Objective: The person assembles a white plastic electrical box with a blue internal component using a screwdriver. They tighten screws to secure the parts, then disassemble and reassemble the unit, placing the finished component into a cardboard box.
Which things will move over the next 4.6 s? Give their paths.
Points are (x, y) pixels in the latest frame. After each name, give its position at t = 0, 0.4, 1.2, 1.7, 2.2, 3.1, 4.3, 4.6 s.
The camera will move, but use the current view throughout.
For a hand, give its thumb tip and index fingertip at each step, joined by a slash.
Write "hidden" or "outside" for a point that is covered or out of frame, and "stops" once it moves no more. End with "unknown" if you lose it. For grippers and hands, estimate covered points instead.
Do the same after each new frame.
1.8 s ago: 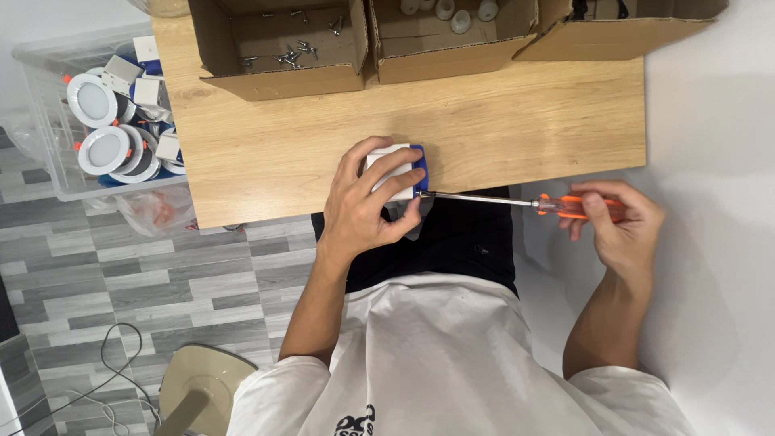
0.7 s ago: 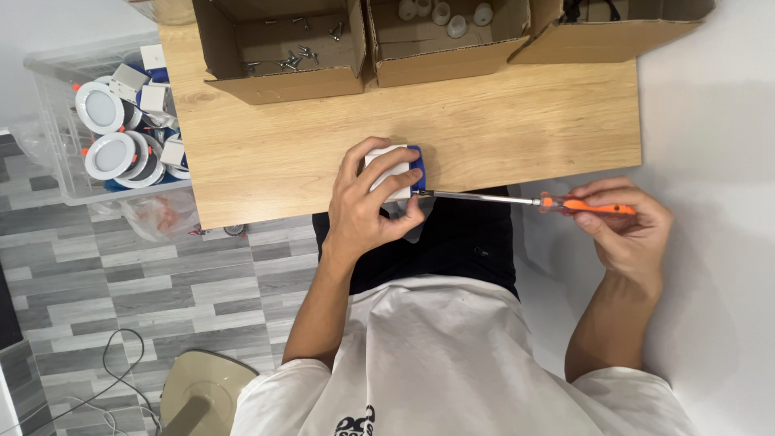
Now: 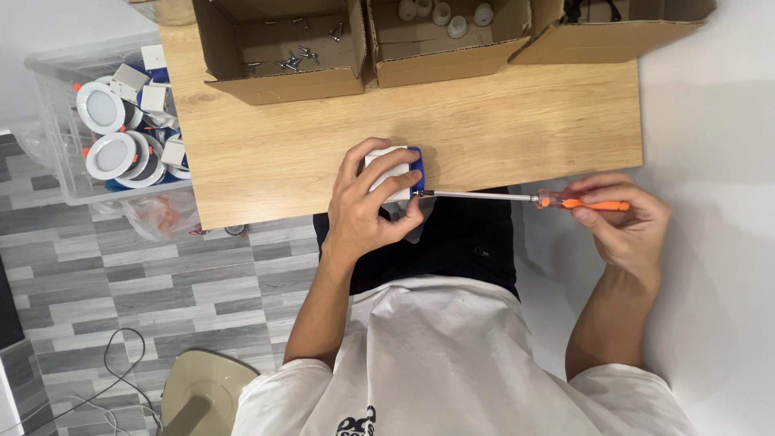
orange-handled screwdriver: (530, 199) (530, 202) (541, 205) (535, 165) (509, 134) (502, 129) stops
white plastic socket housing: (387, 174) (387, 176) (386, 174) (393, 172) (393, 172) (405, 185) (399, 153) (399, 153)
blue and black lidded socket: (417, 172) (415, 172) (415, 167) (423, 169) (423, 169) (418, 176) (373, 218) (383, 227)
small metal screw: (417, 194) (416, 194) (429, 191) (369, 113) hidden hidden hidden hidden
left hand: (413, 188)/(417, 177) (413, 188)/(416, 179) (427, 189)/(425, 194) (358, 117)/(360, 127) (421, 152)/(405, 130) (449, 195)/(422, 142) (325, 208)/(370, 181) (336, 217)/(383, 199)
right hand: (576, 211)/(585, 202) (582, 206)/(581, 195) (593, 223)/(608, 216) (572, 188)/(591, 183) (536, 156)/(544, 146) (408, 214)/(436, 143) (410, 193)/(424, 136) (434, 234)/(440, 199)

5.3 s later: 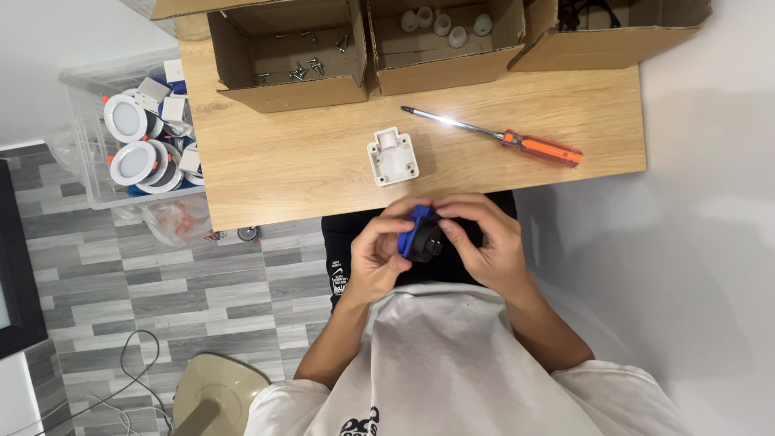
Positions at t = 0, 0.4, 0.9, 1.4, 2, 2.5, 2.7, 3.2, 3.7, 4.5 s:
orange-handled screwdriver: (493, 134) (493, 134) (493, 134) (490, 135) (618, 82) outside outside outside outside outside
blue and black lidded socket: (420, 235) (386, 238) (191, 142) outside outside outside outside outside outside outside
black rubber gasket: (423, 234) (458, 254) (653, 10) hidden hidden hidden hidden hidden hidden hidden
left hand: (405, 263)/(411, 224) (389, 280)/(373, 238) (56, 299)/(123, 183) unknown
right hand: (442, 218)/(437, 205) (497, 251)/(491, 250) (697, 31)/(690, 27) (468, 137)/(480, 108) (609, 80)/(616, 64) outside/(645, 26) outside outside outside outside

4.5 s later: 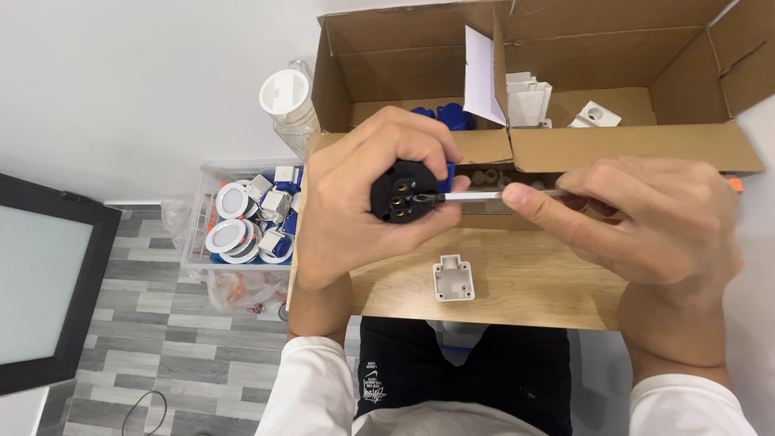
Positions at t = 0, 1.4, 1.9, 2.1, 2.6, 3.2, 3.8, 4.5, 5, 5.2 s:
orange-handled screwdriver: (567, 194) (574, 201) (560, 198) (540, 196) (550, 184) (554, 184) (600, 194) (600, 191) (663, 189) (669, 170)
blue and black lidded socket: (409, 191) (401, 179) (406, 179) (399, 170) (408, 159) (395, 148) (475, 124) (496, 149) stops
left hand: (470, 186)/(435, 178) (462, 161)/(430, 167) (465, 170)/(436, 166) (450, 157)/(425, 158) (457, 151)/(435, 148) (458, 142)/(426, 131) (507, 165)/(486, 101) (452, 109)/(525, 95) (463, 100)/(546, 125) (461, 93)/(543, 118)
right hand: (530, 173)/(524, 193) (563, 176)/(527, 191) (539, 162)/(510, 193) (545, 172)/(487, 187) (531, 164)/(494, 172) (514, 186)/(497, 162) (504, 189)/(537, 134) (484, 192)/(516, 122) (570, 156)/(530, 122) (565, 149)/(528, 116)

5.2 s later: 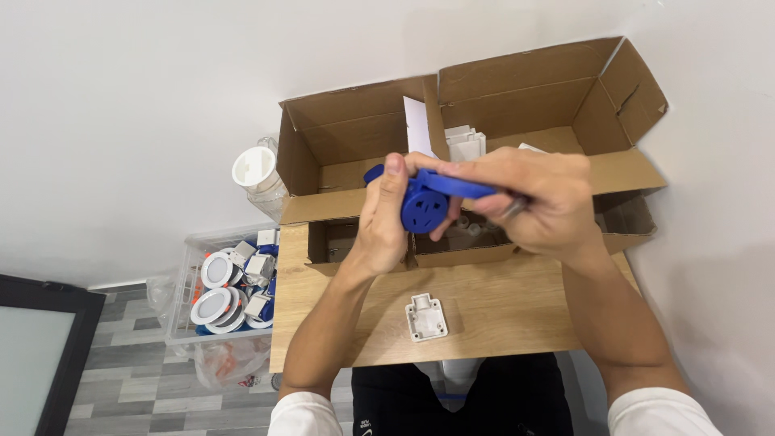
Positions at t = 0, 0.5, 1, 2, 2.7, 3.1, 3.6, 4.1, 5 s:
orange-handled screwdriver: (518, 205) (487, 232) (509, 209) (491, 239) (498, 236) (521, 214) (527, 214) (511, 209) (444, 309)
blue and black lidded socket: (426, 202) (418, 200) (420, 195) (415, 206) (421, 196) (417, 189) (435, 188) (420, 173) (375, 175)
left hand: (389, 159)/(460, 170) (367, 153)/(445, 168) (372, 154)/(449, 175) (370, 161)/(442, 169) (414, 206)/(431, 153) (448, 211)/(428, 155) (466, 214)/(426, 152) (428, 195)/(419, 134) (360, 159)/(366, 145)
right hand: (465, 195)/(439, 172) (414, 223)/(417, 181) (446, 204)/(430, 174) (420, 224)/(422, 195) (426, 209)/(433, 187) (464, 210)/(458, 146) (462, 192)/(462, 167) (454, 185)/(447, 166) (441, 335)/(431, 312)

